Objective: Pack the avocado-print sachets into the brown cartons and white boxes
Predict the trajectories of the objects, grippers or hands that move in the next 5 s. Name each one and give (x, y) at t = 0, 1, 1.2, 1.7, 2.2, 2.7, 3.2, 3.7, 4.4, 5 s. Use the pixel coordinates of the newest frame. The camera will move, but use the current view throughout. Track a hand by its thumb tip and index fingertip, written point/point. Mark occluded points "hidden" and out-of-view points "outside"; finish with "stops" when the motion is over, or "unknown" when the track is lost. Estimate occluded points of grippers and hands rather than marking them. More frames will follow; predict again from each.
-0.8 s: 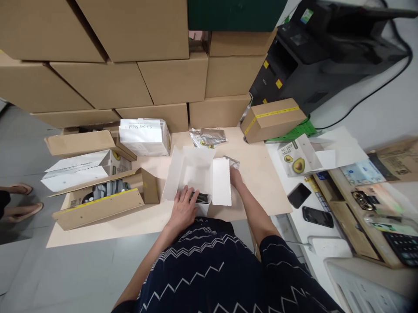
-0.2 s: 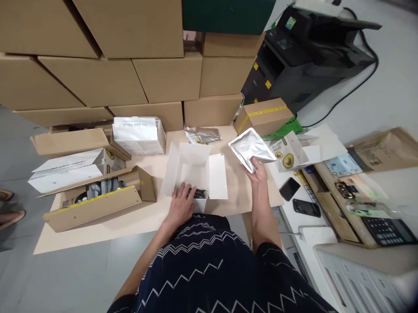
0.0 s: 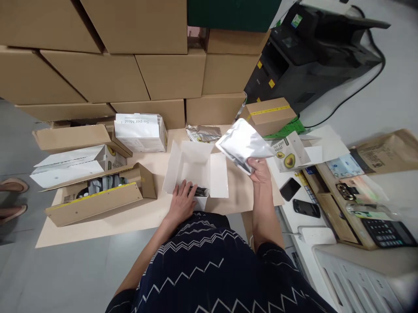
silver foil sachet: (244, 145) (192, 176) (193, 176) (193, 179) (192, 182) (194, 183) (195, 185) (199, 186) stops
silver foil sachet: (206, 133) (206, 133) (206, 133) (206, 133) (206, 133) (206, 133) (206, 133) (206, 133) (207, 135) (237, 162)
right hand: (246, 159)/(250, 153) (196, 176)/(193, 174) (196, 177)/(193, 176) (194, 180)/(194, 181) (200, 189)/(194, 186) (198, 190)/(195, 188) (198, 191)/(196, 188) (215, 138)/(211, 139) (216, 140)/(215, 136) (245, 155)/(243, 158)

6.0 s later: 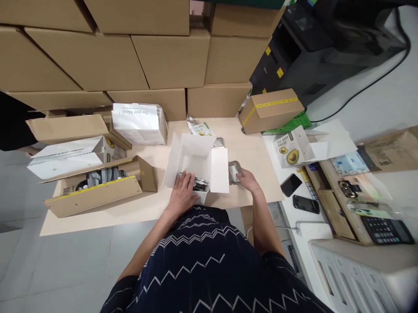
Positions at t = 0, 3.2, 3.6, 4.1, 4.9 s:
silver foil sachet: (234, 172) hidden (221, 144) (220, 148) (197, 168)

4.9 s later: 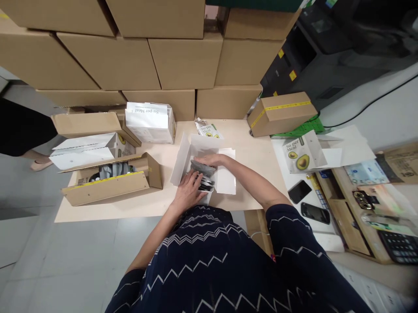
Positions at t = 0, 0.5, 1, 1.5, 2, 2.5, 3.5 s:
silver foil sachet: (203, 168) (203, 173) (202, 173) (201, 177) (201, 177) (201, 177) hidden
avocado-print sachet: (209, 131) (209, 131) (209, 131) (209, 131) (216, 135) (223, 138) (198, 156)
right hand: (193, 158)/(197, 166) (196, 172)/(199, 176) (194, 167)/(198, 171) (226, 114)/(221, 118) unknown

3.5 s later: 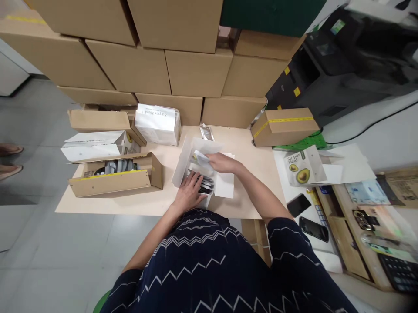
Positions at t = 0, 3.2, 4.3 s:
avocado-print sachet: (201, 160) hidden (203, 171)

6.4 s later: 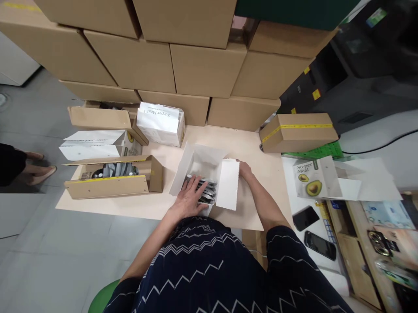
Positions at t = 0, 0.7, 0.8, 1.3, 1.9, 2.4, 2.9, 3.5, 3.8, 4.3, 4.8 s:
small silver foil sachet: (237, 162) (208, 165) (203, 166) (202, 170) (207, 173) (208, 173) hidden hidden hidden hidden hidden
left hand: (205, 205)/(207, 182) (205, 204)/(207, 182) (206, 204)/(207, 183) (202, 201)/(207, 180) (210, 196)/(208, 176) (181, 189)/(174, 184) (183, 166)/(183, 171) (178, 172)/(177, 165) (171, 169)/(169, 159) (199, 187)/(204, 182) (195, 203)/(198, 191)
right hand: (236, 167)/(234, 163) (207, 170)/(205, 161) (201, 170)/(198, 165) (205, 173)/(205, 171) (209, 173)/(203, 172) (225, 157)/(225, 152) (229, 177)/(223, 167) (223, 180)/(221, 167) (221, 177)/(219, 155) (223, 176)/(220, 163) (236, 187)/(230, 177)

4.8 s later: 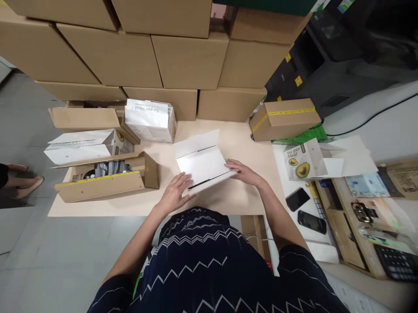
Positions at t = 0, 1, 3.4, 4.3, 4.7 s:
white avocado-print box: (203, 168) (202, 167) (222, 140) (241, 109) (271, 141)
left hand: (192, 194)/(194, 182) (186, 179)/(186, 167) unknown
right hand: (230, 175)/(224, 166) (220, 168)/(216, 150) (244, 128)/(242, 128) (251, 68)/(252, 64) (279, 174)/(283, 168)

